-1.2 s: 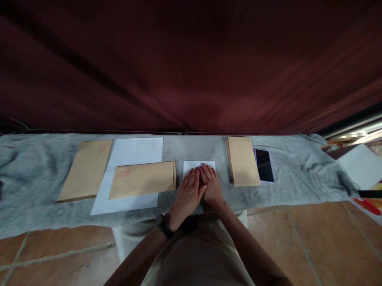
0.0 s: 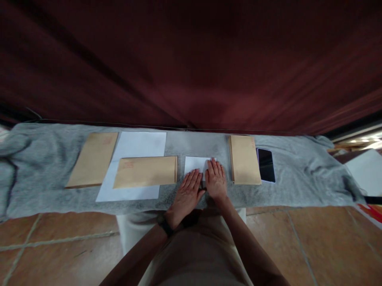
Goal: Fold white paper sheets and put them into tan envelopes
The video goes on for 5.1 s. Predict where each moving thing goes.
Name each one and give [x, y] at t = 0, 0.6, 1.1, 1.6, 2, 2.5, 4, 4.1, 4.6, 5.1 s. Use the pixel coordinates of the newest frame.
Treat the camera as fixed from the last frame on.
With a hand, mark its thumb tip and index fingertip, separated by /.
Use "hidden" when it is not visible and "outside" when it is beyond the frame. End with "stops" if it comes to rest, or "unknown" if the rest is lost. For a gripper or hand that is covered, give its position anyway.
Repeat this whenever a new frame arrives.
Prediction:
left hand: [203, 190]/[202, 175] [200, 192]/[199, 181] [201, 192]/[200, 178] [205, 177]/[207, 166] [202, 186]/[205, 174] [200, 191]/[201, 178] [198, 195]/[196, 180] [199, 194]/[196, 179] [201, 175]/[202, 164] [200, 172]/[198, 161]
right hand: [208, 172]/[208, 161] [192, 170]/[189, 162] [208, 173]/[208, 162] [210, 178]/[209, 167] [211, 180]/[207, 171] [204, 182]/[199, 173] [205, 173]/[206, 162] stops

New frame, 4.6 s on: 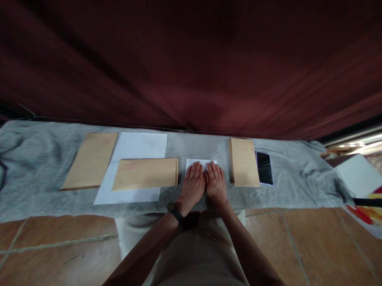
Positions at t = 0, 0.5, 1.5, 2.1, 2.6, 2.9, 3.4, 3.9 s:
left hand: [202, 178]/[202, 166] [201, 175]/[199, 163] [201, 183]/[205, 173] [202, 186]/[205, 175] [197, 190]/[202, 180] [178, 187]/[175, 165] [197, 194]/[198, 180] [198, 195]/[198, 183]
right hand: [206, 176]/[207, 165] [207, 176]/[207, 165] [207, 176]/[208, 165] [211, 179]/[210, 168] [207, 182]/[203, 171] [206, 182]/[203, 171] [200, 177]/[196, 168] [195, 172]/[192, 163]

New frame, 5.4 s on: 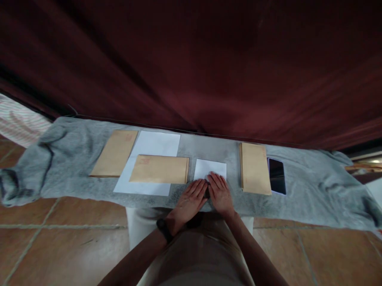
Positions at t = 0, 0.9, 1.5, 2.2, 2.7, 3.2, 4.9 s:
folded white paper sheet: [210, 170] [210, 170] [211, 173] [214, 158] [210, 180] stops
tan envelope: [160, 169] [160, 169] [160, 169] [160, 169] [159, 170] [160, 172] [192, 189]
left hand: [207, 199]/[207, 186] [212, 197]/[212, 184] [211, 197]/[213, 184] [177, 185]/[178, 159] [178, 187]/[182, 160] [176, 186]/[183, 158] [175, 194]/[194, 180]
right hand: [210, 187]/[206, 177] [215, 171]/[212, 162] [223, 166]/[220, 164] [230, 162]/[227, 160] [226, 196]/[217, 188] [186, 173]/[183, 165] unknown

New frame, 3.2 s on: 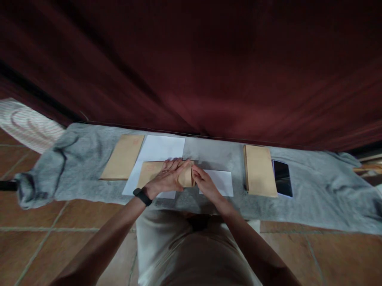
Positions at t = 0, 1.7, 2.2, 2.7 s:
tan envelope: [167, 174] [198, 191] [210, 209] [216, 214]
left hand: [181, 188]/[188, 161] [181, 196]/[200, 182] [193, 203]/[215, 201] [204, 209]/[229, 221]

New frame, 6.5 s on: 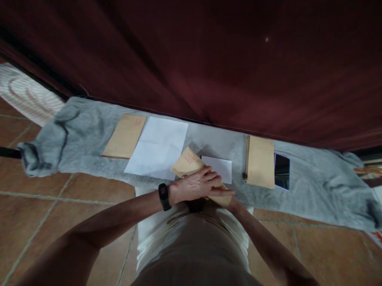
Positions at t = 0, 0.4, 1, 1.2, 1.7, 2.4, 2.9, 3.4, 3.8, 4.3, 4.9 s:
folded white paper sheet: [217, 168] [217, 168] [217, 168] [217, 168] [217, 168] [219, 166] [217, 166] [214, 170] [215, 168] [213, 171] [209, 170]
tan envelope: [202, 177] [199, 177] [192, 171] [186, 165] [175, 160] [170, 161] [169, 161] [169, 161] [170, 160] [178, 164] [185, 167]
left hand: [212, 186]/[233, 192] [201, 188]/[224, 184] [192, 181]/[211, 170] [189, 174]/[199, 156] [179, 169]/[185, 147] [174, 170]/[179, 148] [175, 170]/[181, 149] [175, 170]/[182, 151] [177, 171]/[185, 151] [181, 177]/[190, 155] [185, 179]/[194, 157]

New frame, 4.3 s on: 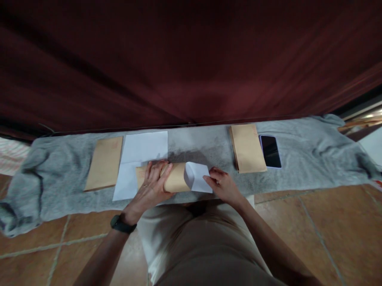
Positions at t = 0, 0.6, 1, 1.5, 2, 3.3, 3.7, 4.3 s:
tan envelope: [164, 177] [170, 179] [174, 179] [175, 176] [177, 173] [195, 152] [191, 157] [188, 159]
left hand: [172, 188]/[172, 165] [176, 190]/[174, 167] [178, 190]/[181, 167] [180, 188]/[184, 166] [180, 185]/[187, 164] [194, 169]/[190, 170] [187, 172]/[183, 173] [184, 174]/[180, 174]
right hand: [205, 177]/[210, 187] [194, 181]/[190, 181] [195, 180]/[195, 188] [203, 178]/[202, 180] [201, 174]/[204, 169] [205, 171]/[204, 173] [204, 174]/[204, 176] [194, 169]/[188, 160]

